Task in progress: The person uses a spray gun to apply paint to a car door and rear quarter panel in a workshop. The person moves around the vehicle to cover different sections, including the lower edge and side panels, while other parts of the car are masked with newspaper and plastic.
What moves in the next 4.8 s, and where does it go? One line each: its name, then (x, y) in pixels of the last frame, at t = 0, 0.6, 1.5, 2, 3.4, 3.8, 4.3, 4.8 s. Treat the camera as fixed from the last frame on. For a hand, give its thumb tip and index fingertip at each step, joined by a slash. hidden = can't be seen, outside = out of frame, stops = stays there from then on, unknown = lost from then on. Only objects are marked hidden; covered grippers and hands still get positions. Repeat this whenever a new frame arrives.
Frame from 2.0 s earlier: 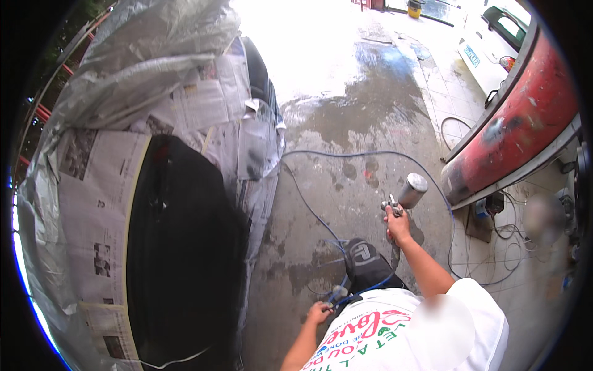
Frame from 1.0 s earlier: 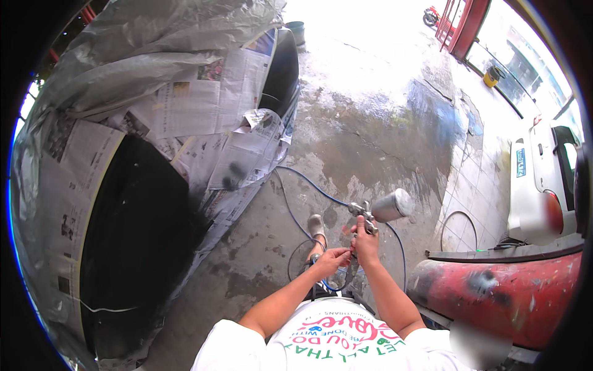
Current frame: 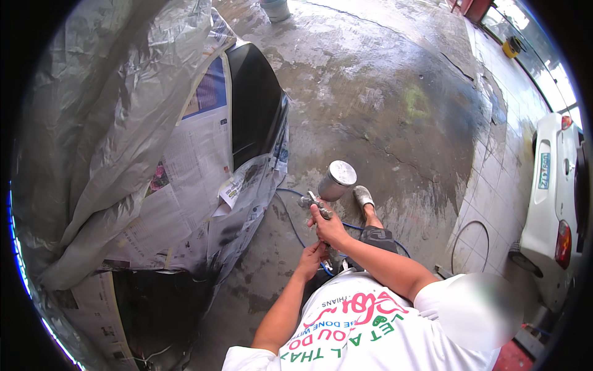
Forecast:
metal spray gun with paint cup: (324, 197) (327, 147) (302, 186) (317, 177) (314, 131) (321, 109) (308, 129) (333, 84)
blue air hose: (295, 193) (308, 193) (303, 225) (294, 194) (321, 163) (324, 162) (333, 164) (331, 152)
left hand: (322, 243)/(330, 243) (340, 195)/(345, 195) (337, 219)/(337, 215) (336, 222)/(339, 216) (332, 238)/(333, 236) (323, 242)/(322, 241) (324, 239)/(324, 237) (323, 244)/(322, 243)
right hand: (312, 206)/(312, 201) (319, 154)/(318, 156) (301, 205)/(299, 190) (307, 193)/(312, 194) (307, 139)/(308, 139) (312, 119)/(316, 123) (301, 141)/(302, 141) (321, 91)/(325, 87)

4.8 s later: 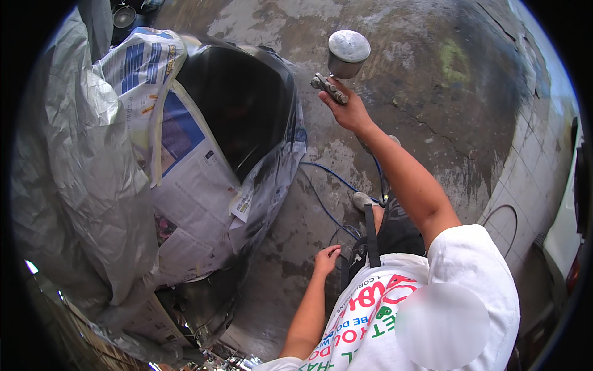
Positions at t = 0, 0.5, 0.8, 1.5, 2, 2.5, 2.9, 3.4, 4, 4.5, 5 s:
metal spray gun with paint cup: (336, 77) (330, 70) (321, 63) outside outside outside outside outside outside outside outside
blue air hose: (338, 177) (345, 167) (343, 153) (289, 85) (223, 9) outside outside outside outside (335, 9) (327, 11)
left hand: (339, 250)/(338, 246) (337, 228)/(336, 224) (340, 213)/(339, 210) (340, 203)/(340, 201) (347, 155)/(344, 154) (403, 139)/(396, 143) (463, 130)/(456, 135) (451, 111)/(447, 113) (462, 116)/(458, 116) (454, 98)/(452, 101) (453, 93)/(452, 96)
right hand: (319, 94)/(326, 81) (321, 97)/(323, 89) (321, 87)/(325, 85) (267, 10)/(288, 19) outside outside outside outside outside outside/(262, 3) outside

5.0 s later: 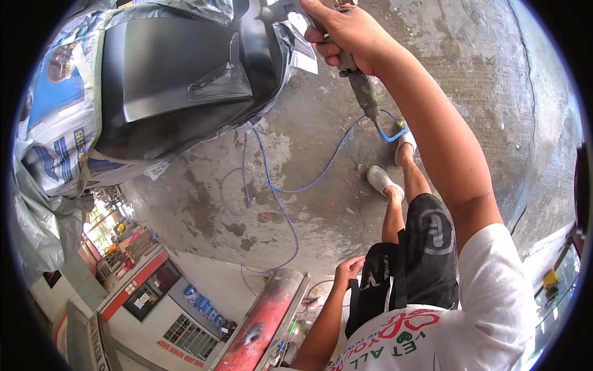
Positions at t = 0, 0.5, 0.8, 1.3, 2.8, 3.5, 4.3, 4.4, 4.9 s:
metal spray gun with paint cup: (310, 13) (311, 54) (327, 23) (315, 78) outside hidden hidden hidden outside
blue air hose: (310, 185) (320, 170) (318, 169) (316, 167) (380, 54) outside outside outside outside
left hand: (362, 261)/(363, 257) (364, 261)/(365, 257) (367, 258)/(368, 255) (374, 257)/(373, 255) (433, 35)/(426, 35) outside outside outside (466, 35)/(462, 36)
right hand: outside/(300, 21) (300, 70)/(322, 77) (296, 24)/(309, 20) (321, 103)/(324, 85) outside unknown

